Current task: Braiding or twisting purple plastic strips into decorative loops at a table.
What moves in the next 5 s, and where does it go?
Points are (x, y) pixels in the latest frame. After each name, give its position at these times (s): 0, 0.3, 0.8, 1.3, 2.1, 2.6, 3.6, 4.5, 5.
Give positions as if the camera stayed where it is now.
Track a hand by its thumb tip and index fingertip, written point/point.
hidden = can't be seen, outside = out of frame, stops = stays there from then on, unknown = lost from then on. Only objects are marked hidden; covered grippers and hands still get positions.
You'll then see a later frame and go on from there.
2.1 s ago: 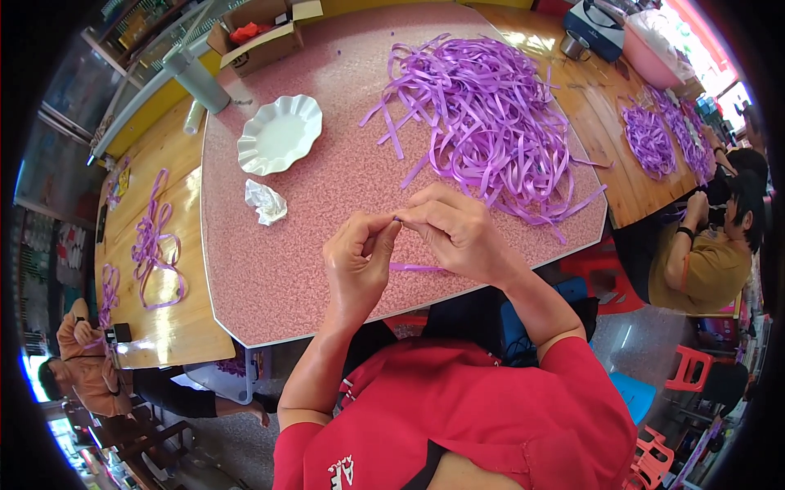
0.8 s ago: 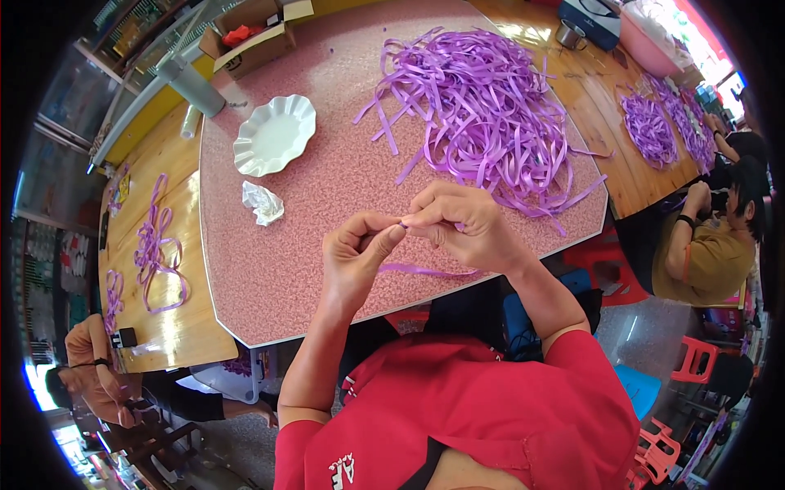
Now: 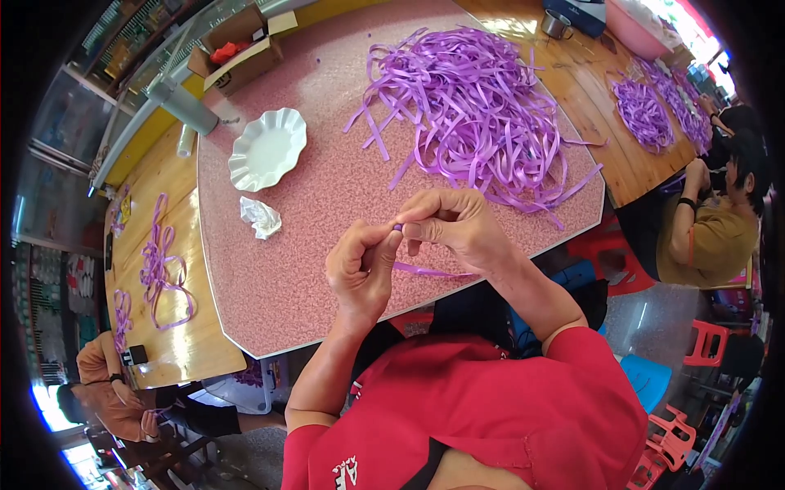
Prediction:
purple ribbon strip: (424, 271) (429, 271) (438, 267) (446, 259) (444, 258) (446, 262) (417, 249) (430, 271) (398, 300)
left hand: (397, 233)/(391, 231) (382, 220)/(379, 215) (381, 224)/(379, 217) (375, 218)/(371, 209) (386, 215)/(379, 213) (377, 220)/(377, 214) (370, 230)/(374, 228) (383, 222)/(385, 218) (369, 231)/(365, 222)
right hand: (410, 227)/(403, 219) (399, 213)/(387, 204) (393, 219)/(393, 215) (402, 197)/(392, 202) (397, 215)/(394, 217) (395, 225)/(395, 213) (385, 235)/(386, 225) (400, 220)/(396, 207) (402, 221)/(397, 211)

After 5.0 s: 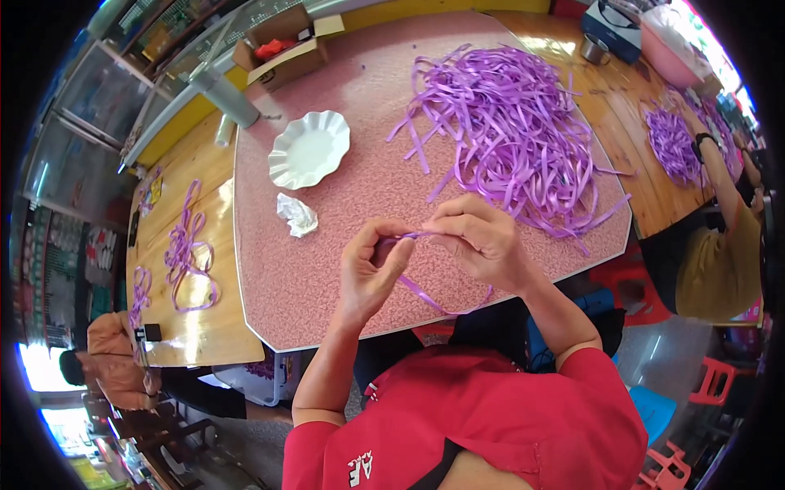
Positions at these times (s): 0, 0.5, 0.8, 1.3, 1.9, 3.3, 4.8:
purple ribbon strip: (439, 309) (393, 304) stops
purple ribbon strip: hidden hidden hidden hidden (539, 85) (428, 207) (440, 240)
left hand: (406, 241)/(403, 232) (391, 290)/(394, 249) outside outside (477, 304)/(501, 266) (341, 171)/(324, 164) (411, 236)/(415, 244)
right hand: (440, 235)/(436, 225) (504, 153)/(503, 146) (548, 125)/(546, 119) (544, 141)/(549, 141) (556, 71)/(542, 69) (434, 212)/(437, 208) (431, 246)/(429, 237)

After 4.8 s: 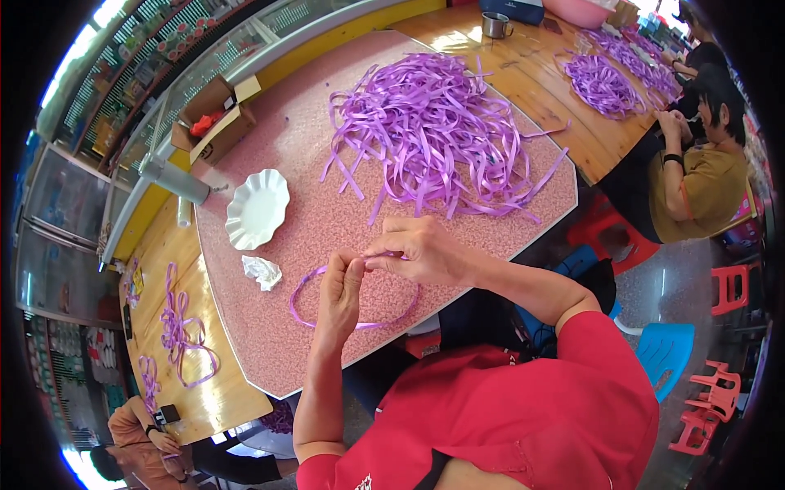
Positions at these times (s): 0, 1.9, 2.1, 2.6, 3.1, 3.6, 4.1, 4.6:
purple ribbon strip: (385, 255) (370, 255) (375, 251) (376, 251) (387, 240) (390, 231) (384, 245) (375, 254)
left hand: (358, 260)/(366, 266) (353, 253)/(372, 263) (357, 255)/(368, 262) (364, 253)/(374, 260) (344, 241)/(334, 227) (288, 218)/(275, 213) (369, 242)/(374, 254) (368, 266)/(365, 263)
right hand: (377, 263)/(373, 255) (375, 259)/(366, 254) (377, 256)/(369, 248) (381, 255)/(374, 246) (388, 244)/(382, 236) (387, 233)/(384, 228) (386, 247)/(379, 239) (384, 255)/(373, 250)

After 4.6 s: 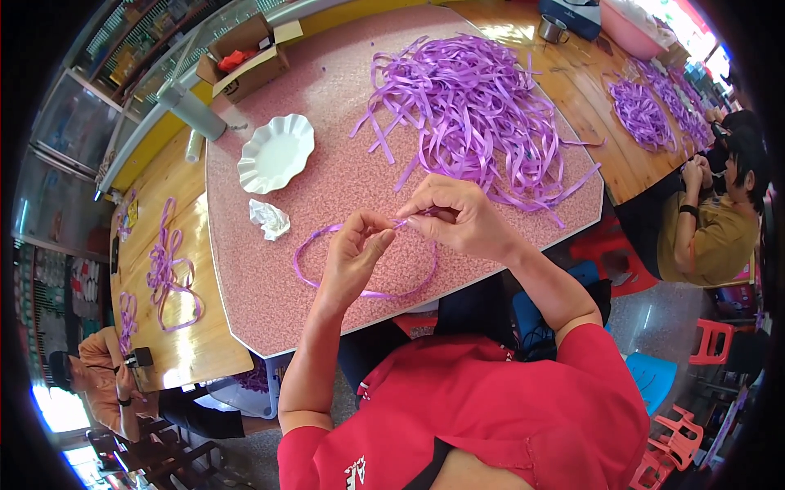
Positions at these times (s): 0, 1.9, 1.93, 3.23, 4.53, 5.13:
purple ribbon strip: (402, 220) (384, 213) (385, 213) (388, 216) (391, 224) (389, 236)
left hand: (391, 232)/(388, 228) (382, 220)/(380, 218) (383, 219)/(381, 218) (383, 222)/(374, 218) (385, 235)/(382, 226) (395, 241)/(393, 237)
right hand: (414, 223)/(404, 216) (396, 218)/(394, 211) (397, 216)/(395, 209) (398, 220)/(393, 214) (399, 233)/(398, 228) (402, 231)/(402, 229)

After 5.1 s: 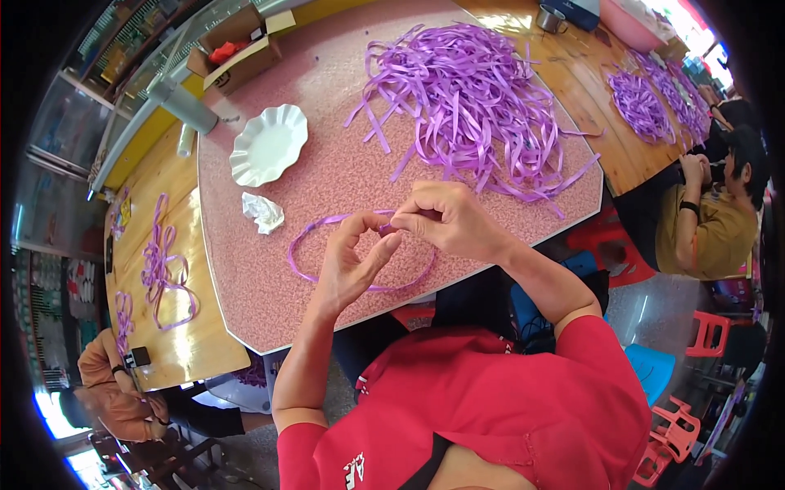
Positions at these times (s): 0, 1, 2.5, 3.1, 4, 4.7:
purple ribbon strip: (388, 229) (404, 317) (462, 216) (415, 164) (405, 189) (372, 213)
left hand: (393, 234)/(391, 230) (440, 220)/(446, 202) (424, 195)/(430, 186) (398, 158)/(398, 147) (327, 221)/(332, 206) (343, 204)/(351, 192)
right hand: (401, 223)/(401, 221) (443, 301)/(443, 292) (464, 106)/(457, 101) (420, 168)/(411, 155) (463, 177)/(447, 154) (387, 213)/(381, 205)

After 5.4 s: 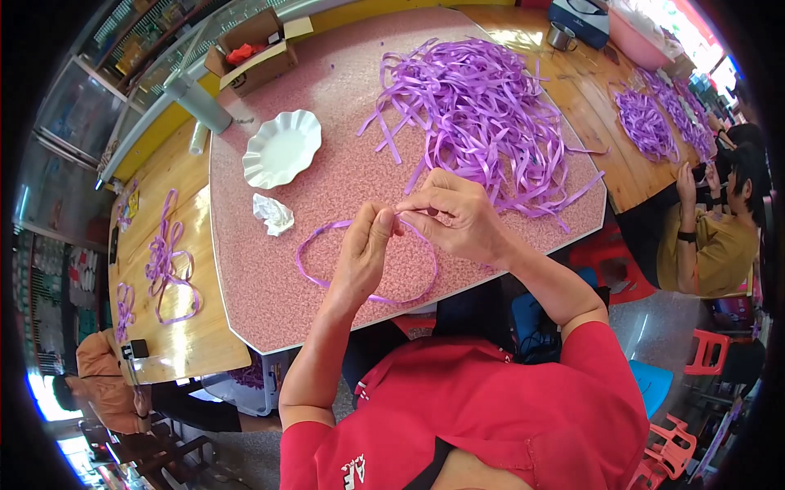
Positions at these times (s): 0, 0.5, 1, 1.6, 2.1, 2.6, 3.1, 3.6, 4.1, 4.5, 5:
purple ribbon strip: (400, 212) (407, 219) (400, 211) (397, 204) (408, 197) (410, 202) (406, 216) (404, 210) (400, 206) (405, 204) (399, 202)
left hand: (388, 212)/(397, 223) (400, 231)/(391, 227) (393, 217)/(385, 215) (392, 219)/(388, 214) (406, 213)/(398, 207) (409, 217)/(405, 213) (392, 199)/(393, 196) (398, 212)/(375, 175) (401, 212)/(373, 179) (397, 212)/(393, 202) (389, 209)/(387, 205)
right hand: (411, 217)/(404, 207) (416, 208)/(409, 201) (410, 218)/(407, 218) (416, 197)/(406, 200) (416, 197)/(408, 198) (411, 202)/(409, 207) (419, 209)/(415, 204) (415, 215)/(413, 205) (412, 209)/(411, 204) (413, 198)/(410, 209) (410, 196)/(402, 206)

